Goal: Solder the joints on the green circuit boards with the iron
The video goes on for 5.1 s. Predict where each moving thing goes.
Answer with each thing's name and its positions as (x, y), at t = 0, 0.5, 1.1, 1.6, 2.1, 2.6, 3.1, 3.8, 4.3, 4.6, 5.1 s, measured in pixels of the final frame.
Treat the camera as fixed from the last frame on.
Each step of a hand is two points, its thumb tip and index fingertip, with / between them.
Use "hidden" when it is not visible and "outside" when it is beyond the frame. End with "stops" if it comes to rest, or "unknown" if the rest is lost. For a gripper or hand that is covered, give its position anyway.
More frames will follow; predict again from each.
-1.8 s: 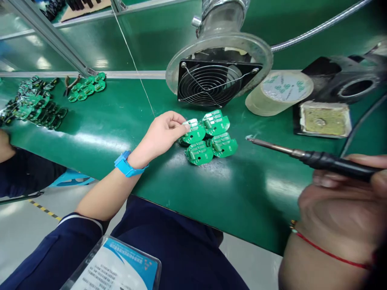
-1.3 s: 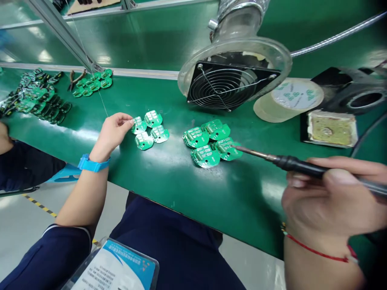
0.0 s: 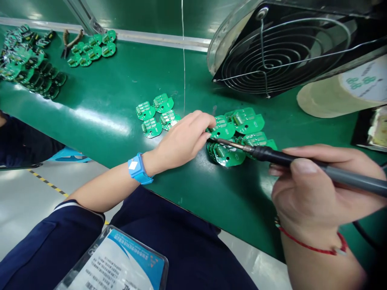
soldering iron: (299, 164) (316, 166) (327, 183) (351, 178) (327, 176) (325, 174) (368, 166) (367, 166) (362, 165) (364, 164) (367, 164)
solder wire: (184, 68) (181, 61) (228, 17) (172, 46) (163, 55) (175, 58) (207, 34) (203, 38) (207, 44) stops
left hand: (205, 133)/(212, 135) (208, 133)/(215, 134) (268, 169)/(262, 174) (200, 155)/(204, 159) (186, 131)/(191, 136) (198, 132)/(202, 135) (216, 119)/(220, 127) (219, 117)/(223, 124) (227, 121)/(226, 127) (231, 119)/(228, 127) (235, 122)/(229, 130)
right hand: (287, 157)/(289, 149) (305, 159)/(304, 146) (257, 163)/(274, 139) (288, 159)/(305, 139) (285, 161)/(284, 150) (285, 160)/(289, 149) (349, 157)/(352, 147) (339, 152)/(336, 143) (338, 152)/(337, 143) (342, 152)/(343, 140) (342, 150)/(338, 139)

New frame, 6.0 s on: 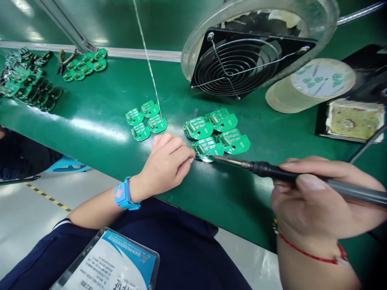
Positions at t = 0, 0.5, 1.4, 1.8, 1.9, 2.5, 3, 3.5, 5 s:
soldering iron: (302, 180) (290, 180) (288, 178) (287, 178) (288, 178) (301, 191) (332, 176) (352, 194) (325, 189)
solder wire: (151, 74) (158, 82) (166, 83) (168, 84) (169, 83) (182, 71) (159, 63) (156, 62) (178, 78)
left hand: (191, 155)/(191, 160) (194, 155)/(193, 159) (195, 153)/(197, 157) (200, 155)/(202, 157) (200, 154)/(203, 157) (230, 178)/(233, 177) (216, 158)/(209, 161) (201, 148)/(206, 151) (219, 145)/(215, 150)
right hand: (292, 173)/(295, 164) (276, 172)/(279, 165) (279, 170)/(280, 165) (282, 170)/(282, 165) (284, 171)/(282, 165) (246, 169)/(254, 146) (263, 160)/(282, 133) (332, 183)/(331, 169) (322, 184)/(322, 174)

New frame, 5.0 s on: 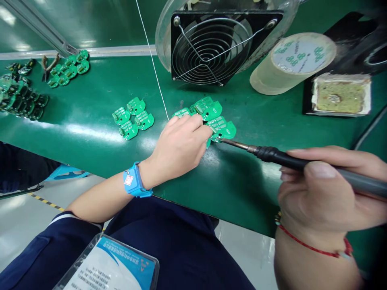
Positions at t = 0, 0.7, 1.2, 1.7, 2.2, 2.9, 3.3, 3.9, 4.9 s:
soldering iron: (305, 166) (324, 165) (301, 157) (280, 149) (262, 143) (243, 142) (243, 140) (246, 140) (275, 130)
solder wire: (155, 71) (110, 58) (89, 49) (49, 65) (142, 56) (142, 75) (139, 77) (136, 77) (157, 62)
green four-board circuit panel: (204, 122) (202, 124) (153, 105) (135, 116) (129, 116) stops
left hand: (204, 135)/(202, 140) (183, 119)/(178, 119) (134, 101)/(133, 99) (115, 112)/(111, 107) (159, 128)/(165, 132) (169, 128)/(173, 131) (167, 127)/(175, 131) (170, 126)/(178, 126) (182, 119)/(198, 114)
right hand: (304, 162)/(302, 151) (327, 163)/(319, 147) unknown

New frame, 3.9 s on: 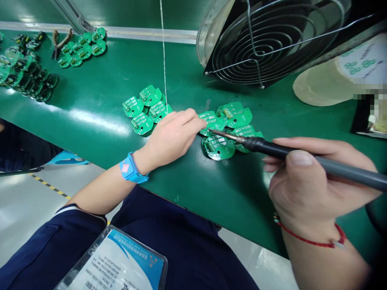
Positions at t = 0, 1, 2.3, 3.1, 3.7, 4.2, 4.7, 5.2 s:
soldering iron: (299, 158) (339, 151) (330, 147) (363, 166) (350, 166) (376, 190) (334, 186) (319, 183)
solder wire: (164, 64) (194, 48) (197, 57) (204, 36) (166, 28) (153, 48) (156, 73) (165, 72)
left hand: (195, 126)/(201, 128) (209, 120)/(229, 116) (215, 119)/(248, 106) (231, 138)/(263, 133) (224, 134)/(217, 136) (189, 154)/(198, 157) (184, 149)/(191, 154) (195, 152)/(201, 155)
right hand: (286, 147)/(280, 138) (325, 138)/(316, 132) (330, 138)/(316, 130) (302, 142)/(308, 119) (278, 141)/(294, 118) (327, 173)/(330, 160) (300, 174)/(295, 167) (301, 174)/(299, 166)

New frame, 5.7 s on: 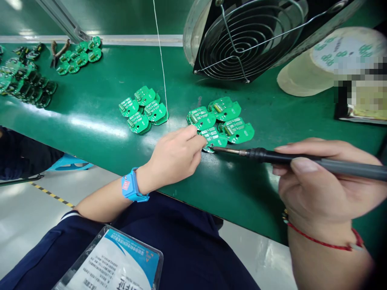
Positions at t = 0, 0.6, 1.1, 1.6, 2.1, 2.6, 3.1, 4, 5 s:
soldering iron: (299, 161) (316, 162) (332, 153) (328, 152) (330, 150) (331, 150) (331, 150) (371, 150) outside
solder wire: (163, 74) (161, 65) (187, 59) (190, 64) (190, 64) (183, 64) (189, 64) (122, 40) (54, 37)
green four-board circuit panel: (220, 124) (220, 124) (220, 124) (220, 124) (220, 124) (220, 124) (220, 124) (217, 123) (143, 107)
left hand: (198, 146)/(200, 149) (189, 130)/(197, 135) (213, 130)/(215, 138) (220, 131)/(219, 137) (224, 130)/(221, 136) (227, 128)/(222, 137) (230, 130)/(223, 140) (195, 112)/(189, 113) (123, 104)/(117, 100)
right hand: (287, 156)/(287, 147) (314, 158)/(311, 146) (337, 153)/(334, 138) (335, 154)/(328, 139) (335, 152)/(328, 136) (334, 151)/(327, 137) (335, 152)/(328, 136) (364, 147)/(363, 133) (383, 133)/(374, 123)

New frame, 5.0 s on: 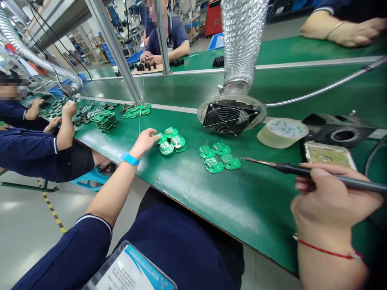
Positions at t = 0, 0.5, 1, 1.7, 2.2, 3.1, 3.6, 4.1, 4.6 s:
soldering iron: (314, 173) (280, 180) (263, 168) (249, 166) (249, 166) (254, 164) (256, 174) (294, 166) (282, 168)
solder wire: (141, 105) (190, 99) (182, 109) (182, 121) (186, 124) (190, 123) (193, 117) (187, 114) (186, 111)
left hand: (160, 136)/(157, 134) (195, 151)/(199, 153) (200, 155)/(198, 160) (199, 153)/(197, 157) (203, 155)/(202, 161) (202, 151)/(208, 151) (228, 169)/(229, 175) (218, 164)/(218, 167) (205, 147)/(208, 151)
right hand: (309, 169)/(303, 164) (248, 167)/(248, 164) (249, 167)/(246, 159) (243, 165)/(241, 158) (244, 163)/(241, 160) (247, 162)/(245, 157) (227, 166)/(226, 155) (258, 156)/(260, 148) (264, 166)/(265, 160)

